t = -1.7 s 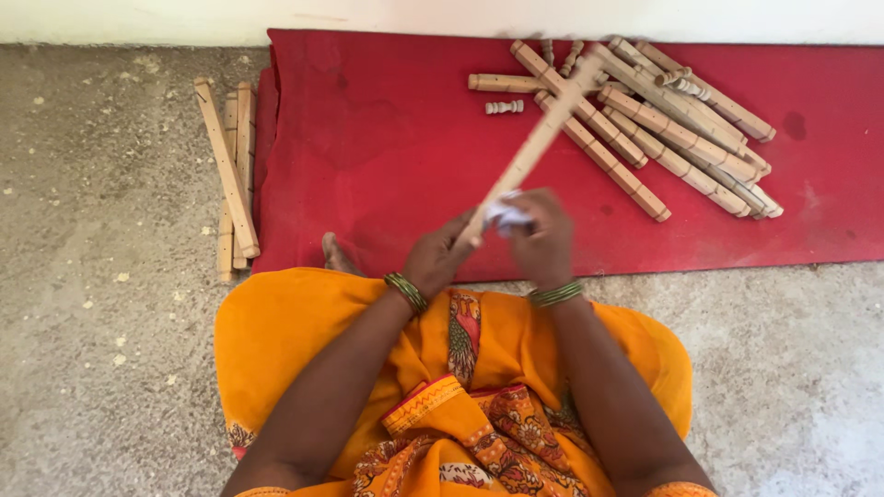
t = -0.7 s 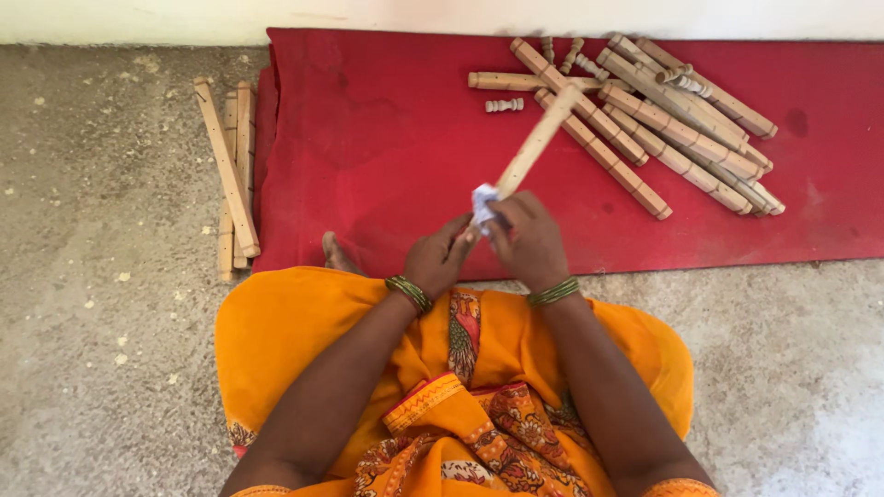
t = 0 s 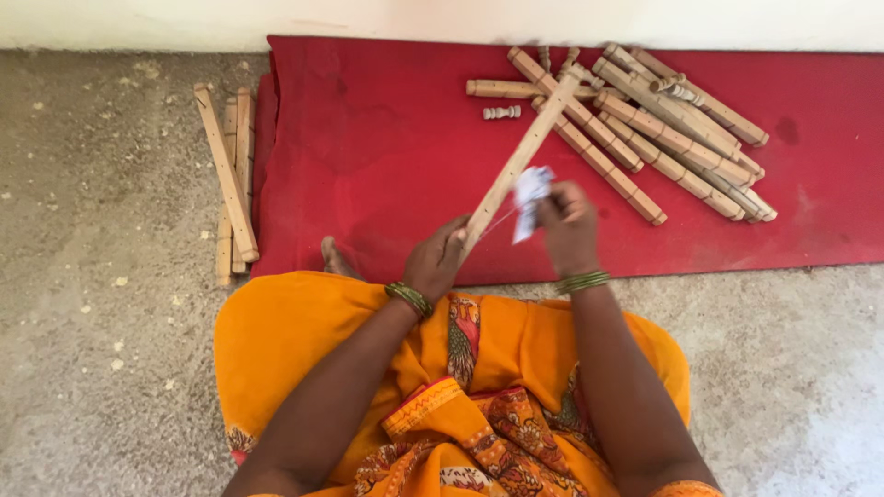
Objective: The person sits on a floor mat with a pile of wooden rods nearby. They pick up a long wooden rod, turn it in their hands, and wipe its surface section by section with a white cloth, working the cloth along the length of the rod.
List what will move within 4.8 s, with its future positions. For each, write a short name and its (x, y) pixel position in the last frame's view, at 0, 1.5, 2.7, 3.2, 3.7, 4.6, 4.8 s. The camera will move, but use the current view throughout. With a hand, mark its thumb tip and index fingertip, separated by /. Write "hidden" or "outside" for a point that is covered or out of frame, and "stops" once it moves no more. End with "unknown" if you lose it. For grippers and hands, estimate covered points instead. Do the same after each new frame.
long grooved wooden rod: (515, 166) (518, 177) (447, 214) (492, 166) (518, 179) (423, 106) (293, 74)
white cloth: (530, 200) (476, 233) (458, 262) (483, 243) (510, 211) (624, 217) (630, 240)
left hand: (456, 230)/(463, 218) (477, 247)/(457, 211) (432, 228)/(450, 235) (470, 255)/(457, 214) (473, 273)/(467, 222) (405, 202)/(394, 161) (295, 157)/(277, 125)
right hand: (532, 197)/(533, 191) (475, 243)/(471, 215) (467, 266)/(448, 248) (483, 244)/(470, 228) (505, 212)/(497, 198) (623, 202)/(667, 163) (616, 231)/(672, 183)

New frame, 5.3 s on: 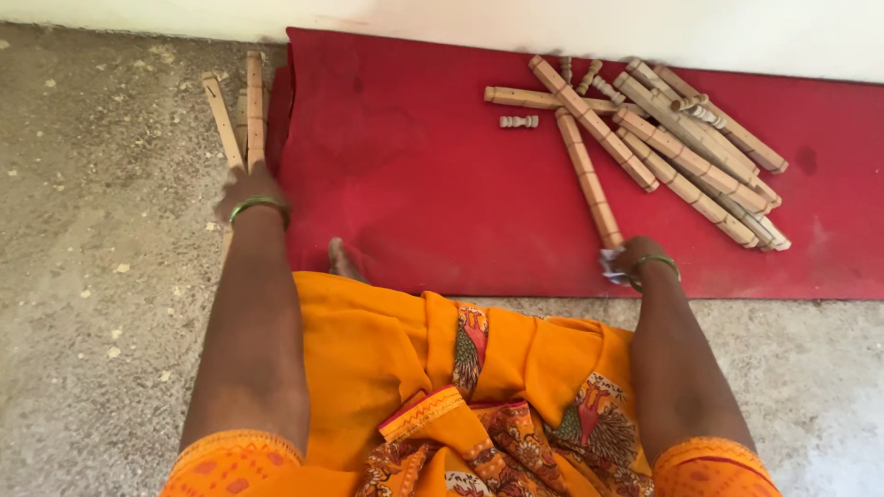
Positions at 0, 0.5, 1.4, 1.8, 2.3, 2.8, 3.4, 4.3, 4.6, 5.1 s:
long grooved wooden rod: (588, 182) (442, 143) (470, 229) (459, 227) (451, 227) (449, 220) (445, 211) (438, 215) stops
white cloth: (613, 265) (491, 263) (492, 221) (490, 221) (484, 222) (453, 226) (414, 209) (482, 208) stops
left hand: (283, 201)/(260, 157) (457, 199)/(449, 179) (456, 242)/(437, 216) (425, 241)/(414, 212) (427, 244)/(408, 225) (416, 232)/(399, 213) (407, 221)/(401, 190) (445, 225)/(442, 206) stops
right hand: (599, 266)/(610, 266) (488, 258)/(479, 238) (496, 221)/(486, 198) (491, 218)/(482, 193) (477, 218)/(472, 202) (460, 241)/(448, 214) (433, 221)/(426, 212) (486, 216)/(481, 206) (492, 214)/(486, 206) (493, 218)/(488, 210)

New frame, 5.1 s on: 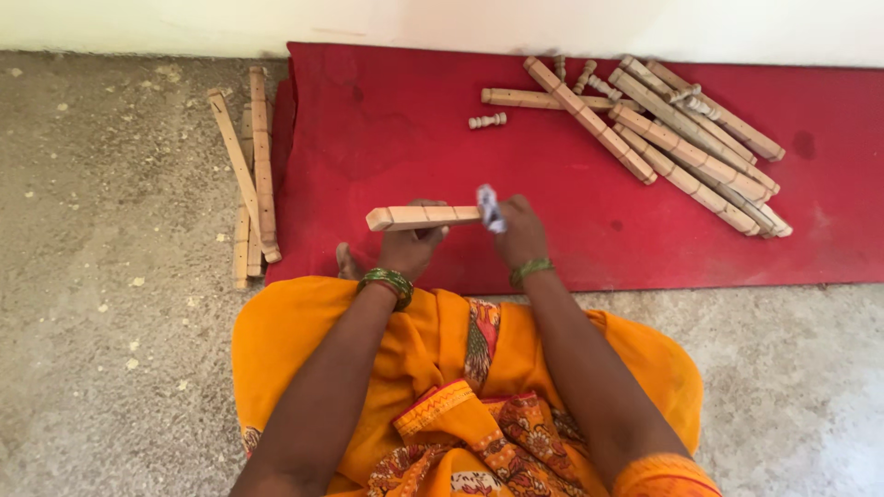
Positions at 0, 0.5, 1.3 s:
long grooved wooden rod: (442, 215) (448, 214) (467, 223)
white cloth: (489, 208) (509, 196) (434, 229)
left hand: (450, 226)/(446, 206) (451, 217)/(431, 221) (449, 237)/(452, 222)
right hand: (496, 219)/(490, 211) (508, 199)/(511, 178) (458, 243)/(442, 221)

